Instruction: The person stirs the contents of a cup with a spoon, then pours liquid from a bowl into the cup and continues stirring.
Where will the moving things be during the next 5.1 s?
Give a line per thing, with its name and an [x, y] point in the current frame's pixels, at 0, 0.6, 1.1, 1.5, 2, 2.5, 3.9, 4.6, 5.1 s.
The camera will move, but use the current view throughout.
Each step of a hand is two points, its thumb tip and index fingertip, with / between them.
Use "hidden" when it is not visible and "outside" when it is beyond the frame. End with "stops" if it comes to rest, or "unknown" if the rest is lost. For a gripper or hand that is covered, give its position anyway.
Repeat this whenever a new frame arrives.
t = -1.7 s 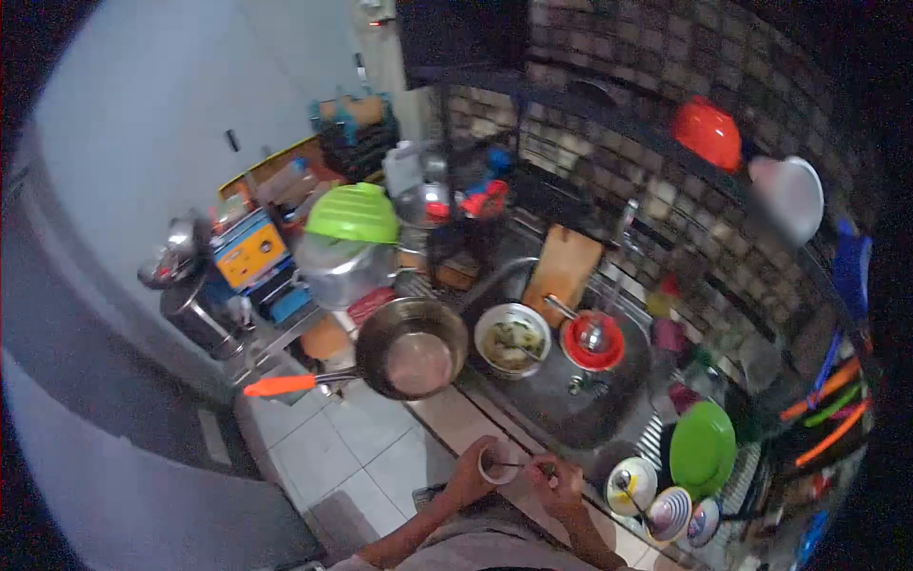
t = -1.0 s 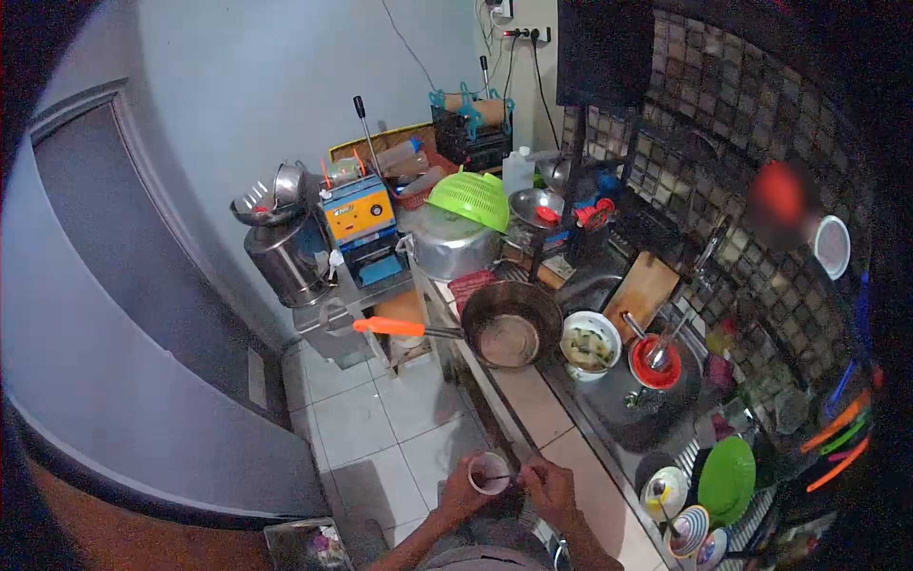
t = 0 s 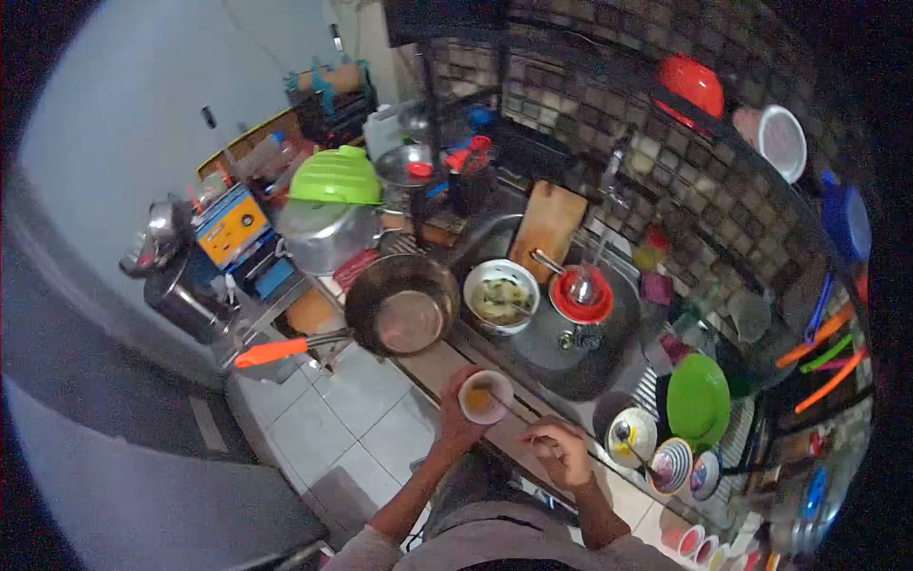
small white paper cup: [485, 397] [569, 389] [567, 381] [557, 402] [560, 414] stops
metal spoon: [511, 413] [598, 411] [592, 399] [587, 398] [584, 409] stops
left hand: [504, 407]/[477, 372] [574, 410]/[559, 362] [569, 401]/[561, 349] [555, 421]/[564, 375] [558, 433]/[572, 393] [556, 430]/[568, 390] stops
right hand: [531, 445]/[527, 436] [604, 448]/[600, 436] [599, 436]/[595, 426] [595, 410]/[591, 411] [595, 409]/[587, 418] stops

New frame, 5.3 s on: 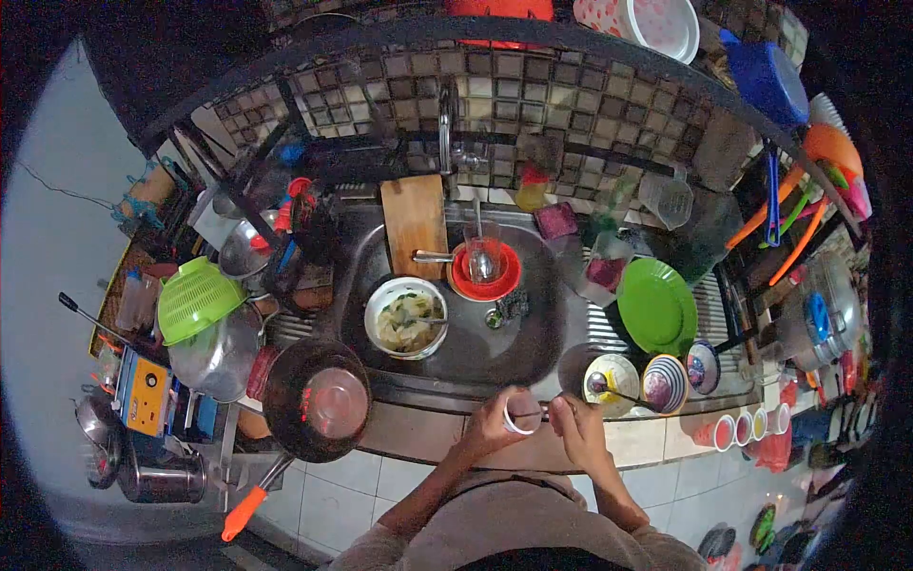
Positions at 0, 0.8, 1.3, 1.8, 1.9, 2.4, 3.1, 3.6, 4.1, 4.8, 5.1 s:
small white paper cup: [522, 413] [503, 413] [489, 397] [485, 390] [484, 392] [489, 399] [508, 415] [508, 411] stops
metal spoon: [541, 413] [529, 409] [516, 406] [520, 406] [523, 400] [518, 416] [524, 414] stops
left hand: [532, 430]/[517, 389] [518, 430]/[502, 390] [500, 412]/[468, 380] [506, 407]/[473, 366] [505, 406]/[469, 365] [502, 418]/[473, 376] [513, 433]/[507, 392] [517, 427]/[509, 387] stops
right hand: [555, 404]/[554, 417] [556, 406]/[550, 419] [543, 420]/[541, 421] [557, 433]/[553, 430] [551, 440]/[552, 428] [534, 448]/[536, 434] [538, 413]/[541, 420] [536, 406]/[539, 417] stops

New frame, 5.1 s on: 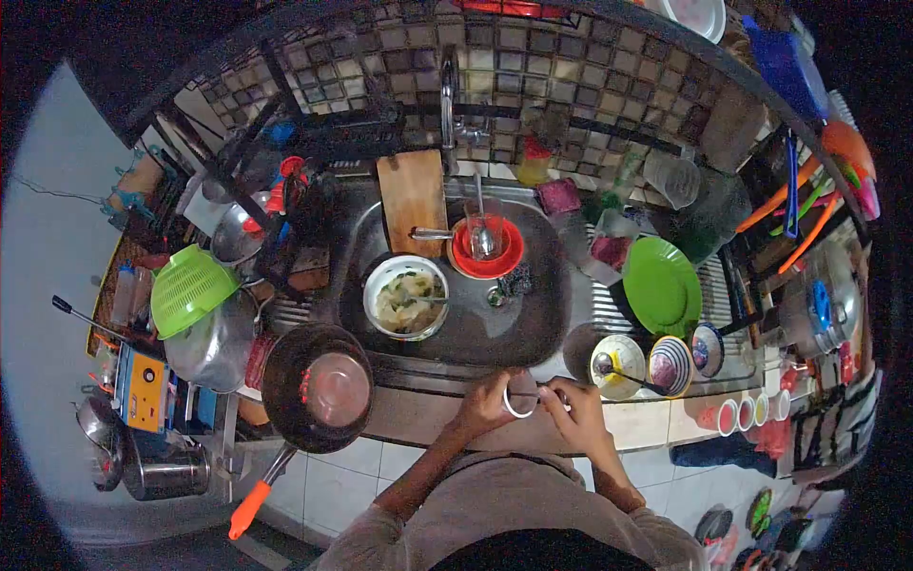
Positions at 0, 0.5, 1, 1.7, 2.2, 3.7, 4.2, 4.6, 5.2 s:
small white paper cup: [521, 394] [519, 394] [518, 393] [480, 377] [475, 375] [475, 378] [474, 378] [478, 379] [490, 372]
metal spoon: [535, 394] [534, 394] [532, 393] [514, 378] [511, 390] [514, 412] [506, 404] [503, 407] [529, 401]
left hand: [526, 409]/[517, 370] [525, 408]/[516, 367] [524, 410]/[516, 371] [503, 390]/[455, 360] [486, 390]/[439, 351] [476, 377]/[464, 355] [487, 383]/[450, 365] [489, 382]/[446, 363] [507, 384]/[474, 358]
right hand: [545, 392]/[549, 399] [540, 389]/[546, 396] [540, 390]/[544, 393] [542, 412]/[540, 403] [546, 428]/[541, 416] [537, 454]/[538, 445] [523, 434]/[528, 426] [508, 440]/[513, 425] [558, 427]/[555, 414]

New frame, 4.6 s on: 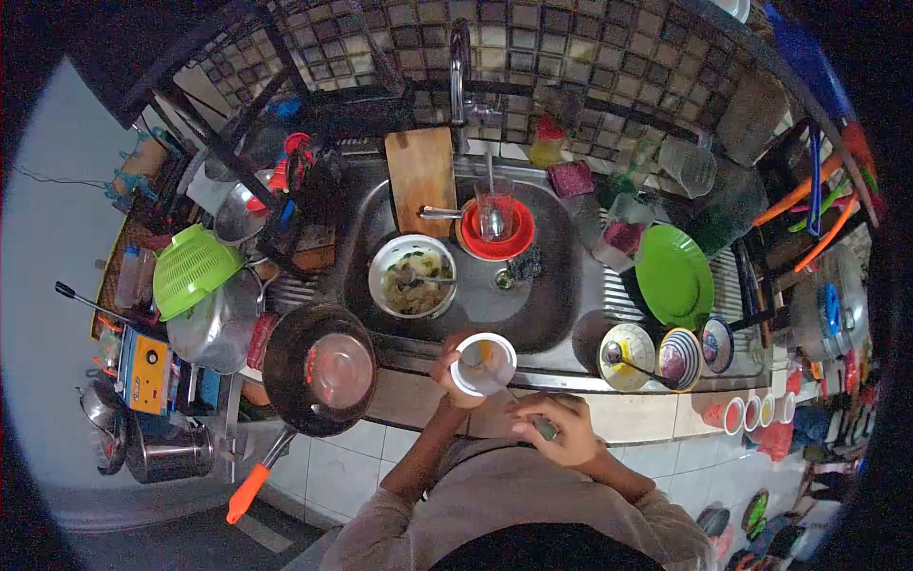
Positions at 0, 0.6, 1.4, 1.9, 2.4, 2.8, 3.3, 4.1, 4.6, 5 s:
small white paper cup: [484, 364] [497, 357] [517, 370] [511, 367] [515, 371] [512, 373] [495, 369] [494, 378] [495, 372] [492, 363]
metal spoon: [509, 395] [536, 390] [555, 368] [561, 374] [549, 381] [550, 392] [546, 391] [529, 409] [539, 405] [546, 384]
left hand: [496, 367]/[451, 346] [514, 370]/[480, 342] [526, 384]/[501, 346] [527, 380]/[493, 341] [536, 389]/[497, 344] [532, 391]/[496, 347] [526, 377]/[471, 349] [522, 386]/[472, 363] [517, 384]/[479, 362] [504, 374]/[481, 350]
right hand: [513, 429]/[519, 414] [566, 419]/[563, 405] [591, 378]/[583, 373] [634, 393]/[601, 383] [576, 402]/[569, 391] [609, 409]/[584, 395] [639, 390]/[606, 395] [562, 427]/[554, 428] [572, 415]/[566, 418] [593, 392]/[585, 397]

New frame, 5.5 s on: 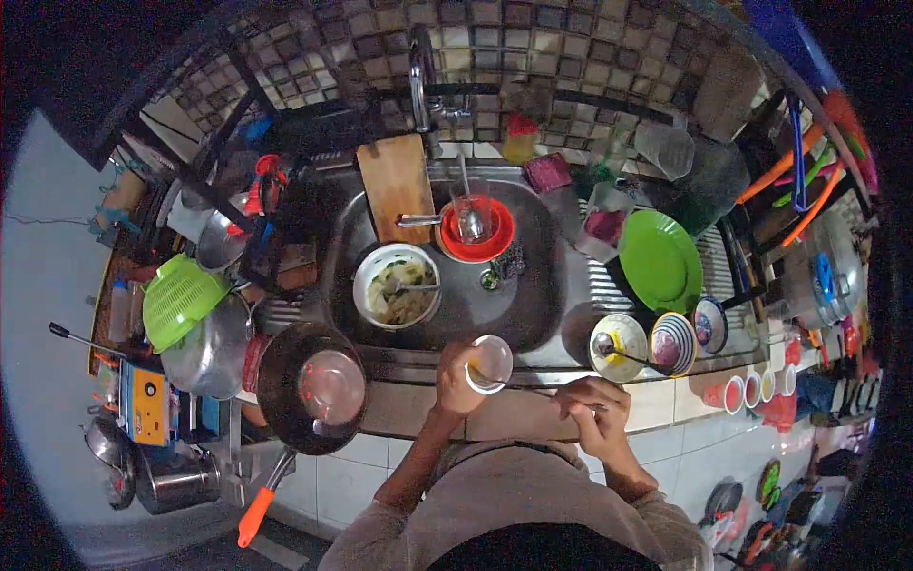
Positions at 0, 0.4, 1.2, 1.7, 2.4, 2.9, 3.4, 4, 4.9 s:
small white paper cup: [488, 364] [493, 361] [496, 362] [497, 361] [517, 378] [562, 408] [579, 411] [526, 377] [491, 378]
metal spoon: [534, 391] [547, 376] [537, 388] [538, 380] [541, 386] [593, 421] [612, 425] [556, 394] [517, 398]
left hand: [497, 378]/[476, 350] [500, 371]/[486, 345] [504, 368]/[485, 346] [505, 372]/[489, 348] [521, 389]/[519, 356] [562, 421]/[573, 383] [575, 428]/[596, 389] [540, 399]/[519, 350] [505, 388]/[473, 353]
right hand: [563, 407]/[557, 400] [579, 400]/[576, 394] [566, 407]/[558, 403] [568, 398]/[560, 396] [559, 391]/[559, 403] [613, 423]/[598, 441] [631, 428]/[611, 444] [572, 393]/[570, 410] [532, 408]/[538, 413]

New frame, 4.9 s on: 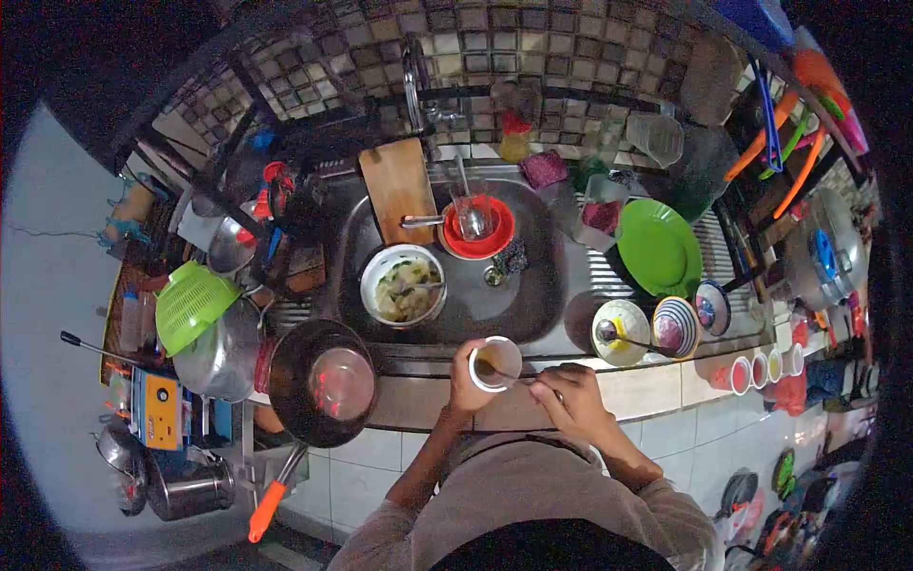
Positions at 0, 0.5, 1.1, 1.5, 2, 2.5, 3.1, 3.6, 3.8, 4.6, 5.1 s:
small white paper cup: [495, 365] [524, 365] stops
metal spoon: [519, 378] [545, 369] [541, 370] [543, 365] stops
left hand: [510, 375]/[477, 341] [531, 380]/[526, 341] stops
right hand: [534, 387]/[540, 392] [560, 360]/[556, 372] [557, 361]/[554, 375] [561, 356]/[561, 373] stops

